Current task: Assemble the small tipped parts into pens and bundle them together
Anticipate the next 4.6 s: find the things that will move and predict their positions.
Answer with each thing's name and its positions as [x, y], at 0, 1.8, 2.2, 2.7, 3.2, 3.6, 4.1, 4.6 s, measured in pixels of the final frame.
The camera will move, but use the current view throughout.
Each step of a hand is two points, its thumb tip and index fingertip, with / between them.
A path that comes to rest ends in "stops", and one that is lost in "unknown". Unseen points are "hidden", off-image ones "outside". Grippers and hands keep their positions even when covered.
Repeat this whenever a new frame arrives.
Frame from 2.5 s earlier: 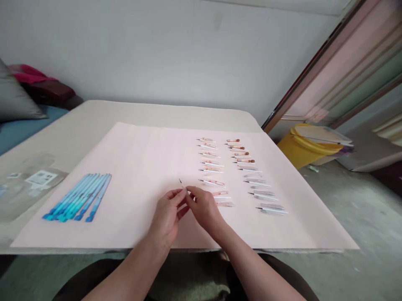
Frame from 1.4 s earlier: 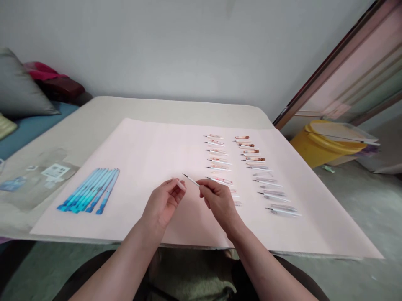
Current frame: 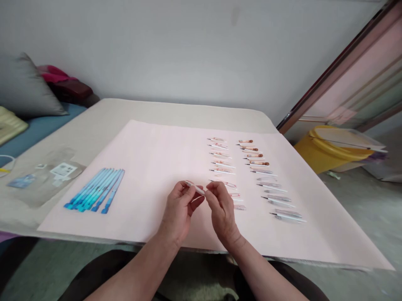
pale pink pen grip section: [192, 186] [185, 184] [185, 185] [183, 186] [184, 188] [186, 188] [186, 187] [184, 185]
pink patterned pen barrel: [240, 207] [240, 207] [240, 207] [231, 211] [221, 207] [211, 204] [208, 202] [202, 200]
left hand: [195, 185]/[194, 188] [187, 184]/[188, 184] [187, 186]/[187, 187] [185, 187]/[183, 187] [187, 188]/[183, 187] [190, 187]/[187, 188] stops

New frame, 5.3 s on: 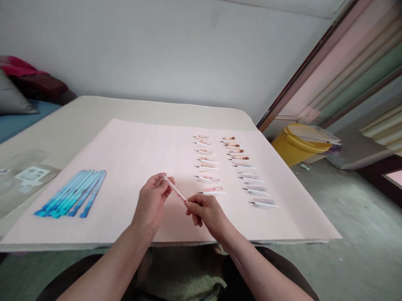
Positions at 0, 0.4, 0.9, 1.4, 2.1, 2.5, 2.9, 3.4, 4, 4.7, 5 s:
pale pink pen grip section: [169, 181] [167, 181] [169, 180] [165, 180] [165, 178] [165, 178] [166, 179] [168, 176] [127, 164] [101, 176] [105, 176]
pink patterned pen barrel: [181, 196] [179, 196] [180, 195] [177, 196] [177, 194] [177, 195] [177, 195] [181, 198] [122, 175] [100, 191] [90, 198]
left hand: [169, 179]/[168, 175] [170, 180]/[164, 173] [170, 179]/[166, 173] [169, 180]/[165, 175] [170, 179]/[165, 174] [171, 180]/[165, 174] [171, 181]/[165, 174] [175, 182]/[174, 182] [125, 182]/[124, 181] [97, 188]/[94, 184] [148, 173]/[144, 178]
right hand: [186, 202]/[187, 208] [186, 202]/[186, 209] [186, 201]/[184, 208] [183, 202]/[184, 209] [185, 200]/[184, 208] [185, 200]/[184, 208] [186, 200]/[182, 207] [186, 199]/[182, 205] [193, 192]/[188, 195] [211, 180]/[207, 181] [223, 174]/[219, 174]

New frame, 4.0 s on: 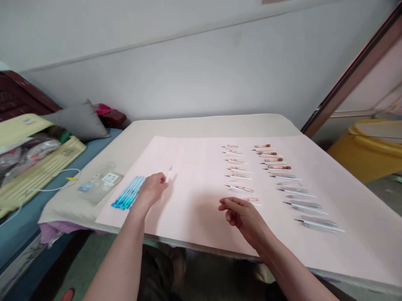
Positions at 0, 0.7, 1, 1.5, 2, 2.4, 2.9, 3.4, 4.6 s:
pale pink pen grip section: [170, 171] [150, 181] stops
pink patterned pen barrel: [166, 180] [151, 192] [144, 197] stops
white pen refill: [255, 205] [255, 205] [255, 205] [255, 205] [255, 205] [255, 205] [255, 205] [244, 205] [249, 198]
pale pink pen grip section: [242, 199] [242, 199] [242, 199] [242, 199] [241, 200] [233, 208] [221, 204] [211, 199] [201, 187]
left hand: [167, 186]/[167, 185] [147, 190]/[146, 187] [184, 180]/[181, 183] [229, 212]/[226, 214] [234, 223]/[231, 221] [231, 211]/[230, 210] [222, 202]/[221, 202] [211, 198]/[209, 196] [201, 187]/[203, 182]
right hand: [226, 199]/[221, 202] [244, 189]/[239, 190] [257, 183]/[253, 184] [253, 205]/[248, 203] [248, 206]/[245, 204] [238, 208]/[234, 206] [271, 202]/[267, 203] [253, 209]/[249, 208] [237, 212]/[234, 212]

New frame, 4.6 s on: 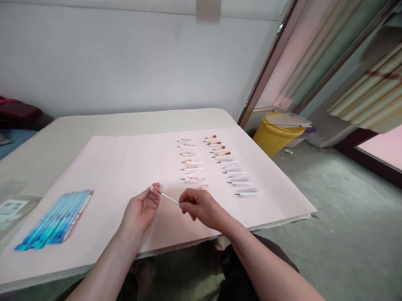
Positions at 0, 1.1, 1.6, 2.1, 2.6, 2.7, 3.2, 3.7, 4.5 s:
white pen refill: [170, 198] [144, 203] [137, 205] [154, 204] [141, 204] [139, 202] [145, 200] hidden hidden
pale pink pen grip section: [154, 189] [159, 191] [157, 193] [156, 195] [147, 196] [144, 195] [148, 194] [152, 194] [148, 193]
pink patterned pen barrel: [202, 186] [202, 186] [202, 186] [197, 190] [192, 194] [188, 195] [176, 199] [172, 200] [170, 199]
left hand: [152, 189]/[155, 183] [164, 191]/[165, 187] [166, 193]/[167, 193] [162, 194]/[158, 195] [154, 193]/[149, 194] [152, 193]/[148, 194] [153, 191]/[150, 193] [159, 191]/[157, 192] [155, 190]/[155, 190]
right hand: [184, 206]/[182, 207] [180, 202]/[179, 204] [179, 202]/[180, 205] [195, 187]/[194, 193] [200, 193]/[200, 194] [195, 196]/[195, 197] [186, 201]/[184, 203] [182, 202]/[182, 206] [179, 202]/[175, 203]

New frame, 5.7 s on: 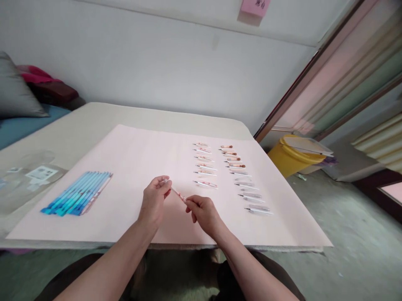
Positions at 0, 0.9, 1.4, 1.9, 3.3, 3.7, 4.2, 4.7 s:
right hand: [187, 200]/[187, 211] [186, 200]/[186, 209] [186, 199]/[185, 209] [185, 200]/[185, 209] [185, 199]/[181, 204] [184, 201]/[183, 206] [181, 205]/[183, 210] [179, 208]/[177, 213]

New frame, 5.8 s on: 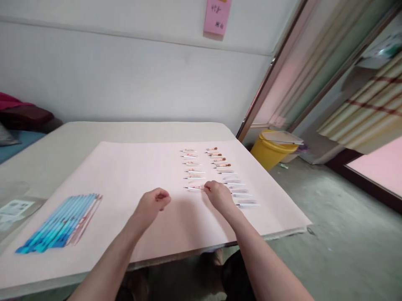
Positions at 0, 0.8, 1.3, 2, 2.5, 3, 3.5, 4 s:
white pen refill: [194, 189] [194, 189] [194, 189] [192, 199] [171, 204] stops
pale pink pen grip section: [193, 186] [194, 189] [175, 208] [173, 208] [159, 199] [160, 199] [166, 201] [169, 203]
left hand: [168, 198]/[168, 199] [183, 212]/[182, 210] [175, 206]/[174, 206] [173, 205]/[172, 206] [158, 196]/[157, 198] [160, 195]/[160, 196] [168, 196]/[168, 199] [172, 199]/[174, 202]
right hand: [208, 187]/[206, 190] [199, 196]/[197, 194] [190, 199]/[190, 199] [203, 193]/[199, 192] [185, 208]/[184, 208] [185, 209]/[185, 210] [185, 207]/[184, 210] [182, 206]/[184, 206]

